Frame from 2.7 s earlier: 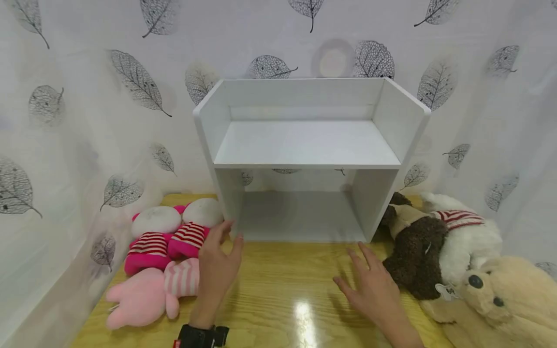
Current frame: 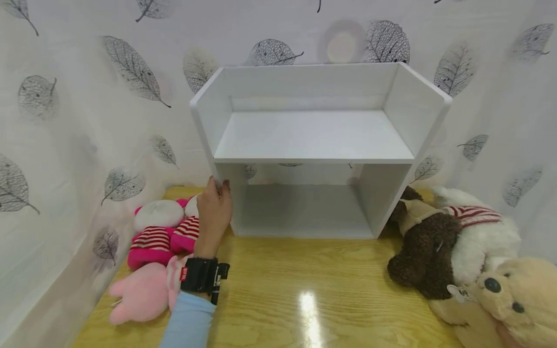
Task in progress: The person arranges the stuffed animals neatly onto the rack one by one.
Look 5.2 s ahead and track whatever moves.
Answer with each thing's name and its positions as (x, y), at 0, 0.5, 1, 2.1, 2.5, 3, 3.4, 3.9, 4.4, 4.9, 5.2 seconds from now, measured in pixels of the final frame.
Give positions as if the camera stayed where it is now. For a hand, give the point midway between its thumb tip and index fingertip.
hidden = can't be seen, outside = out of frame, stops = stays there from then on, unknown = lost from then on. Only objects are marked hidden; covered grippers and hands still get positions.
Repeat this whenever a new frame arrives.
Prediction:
beige plush puppy: hidden hidden (432, 284) (337, 247) (333, 241) (342, 243) (343, 243) (347, 230) (344, 240) (342, 249) (347, 248)

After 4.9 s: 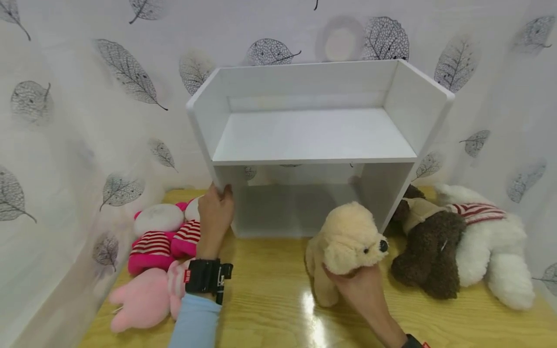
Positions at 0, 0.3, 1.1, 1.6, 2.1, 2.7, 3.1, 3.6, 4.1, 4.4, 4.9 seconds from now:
beige plush puppy: (344, 250) (349, 248) (340, 230) (305, 218) (288, 214) (277, 208) (270, 202) (263, 198) (257, 194) stops
right hand: (337, 253) (347, 254) (341, 233) (310, 222) (294, 217) (282, 210) (271, 203) (262, 197) (257, 192) (256, 190) (261, 200)

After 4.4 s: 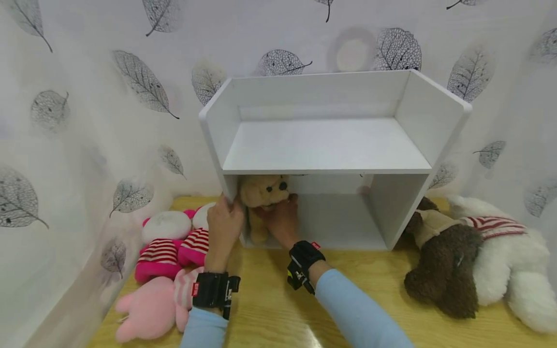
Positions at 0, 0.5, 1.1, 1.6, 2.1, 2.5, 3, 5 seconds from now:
dark brown teddy bear: (440, 249) (440, 249) (440, 249) (440, 249) (440, 249) (440, 249) (441, 247) (477, 285)
right hand: (265, 198) (269, 209) (282, 234) (309, 243) (361, 244) (420, 230) (440, 232) (510, 287)

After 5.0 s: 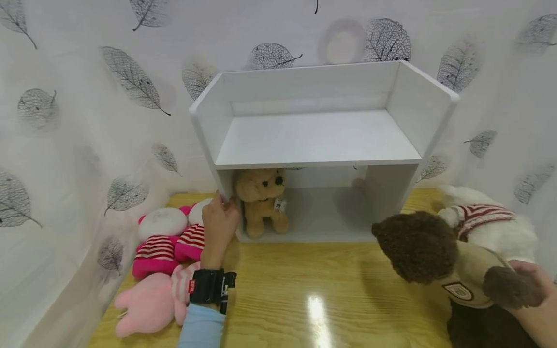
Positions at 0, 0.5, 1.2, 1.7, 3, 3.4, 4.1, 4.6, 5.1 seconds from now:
dark brown teddy bear: (464, 272) (399, 270) (385, 253) (383, 250) (383, 262) (370, 258) (335, 228) (329, 219) (318, 205)
right hand: (496, 272) (419, 252) (386, 259) (380, 254) (390, 267) (375, 258) (343, 222) (333, 212) (325, 195)

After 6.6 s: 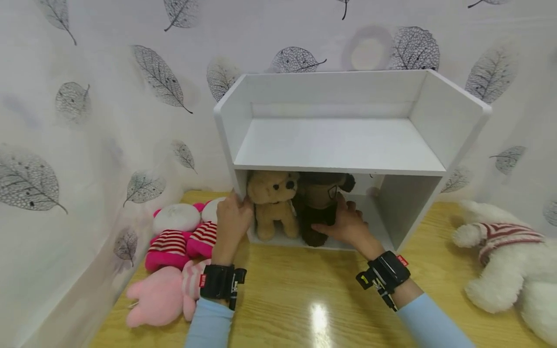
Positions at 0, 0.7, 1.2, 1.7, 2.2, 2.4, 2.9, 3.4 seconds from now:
white teddy bear in striped sweater: (514, 249) (514, 249) (514, 249) (514, 249) (514, 249) (510, 243) (513, 249) (500, 251)
right hand: (327, 207) (322, 212) (332, 220) (365, 230) (466, 231) (513, 235) (511, 252) (517, 252)

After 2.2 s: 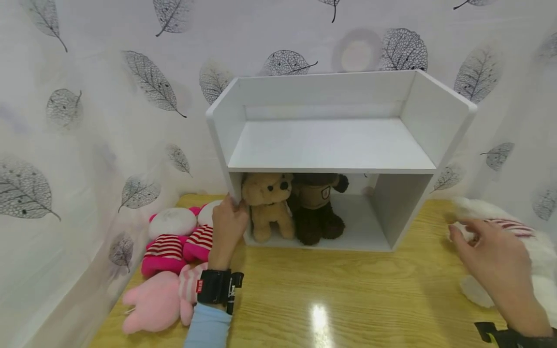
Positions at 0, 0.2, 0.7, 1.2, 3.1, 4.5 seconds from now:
white teddy bear in striped sweater: (517, 232) (498, 238) (502, 244) (489, 246) (462, 266) (455, 267)
left hand: (241, 206) (241, 206) (241, 205) (241, 204) (241, 204) (240, 193)
right hand: (458, 228) (504, 231) (503, 247) (509, 247) (486, 251) (458, 263)

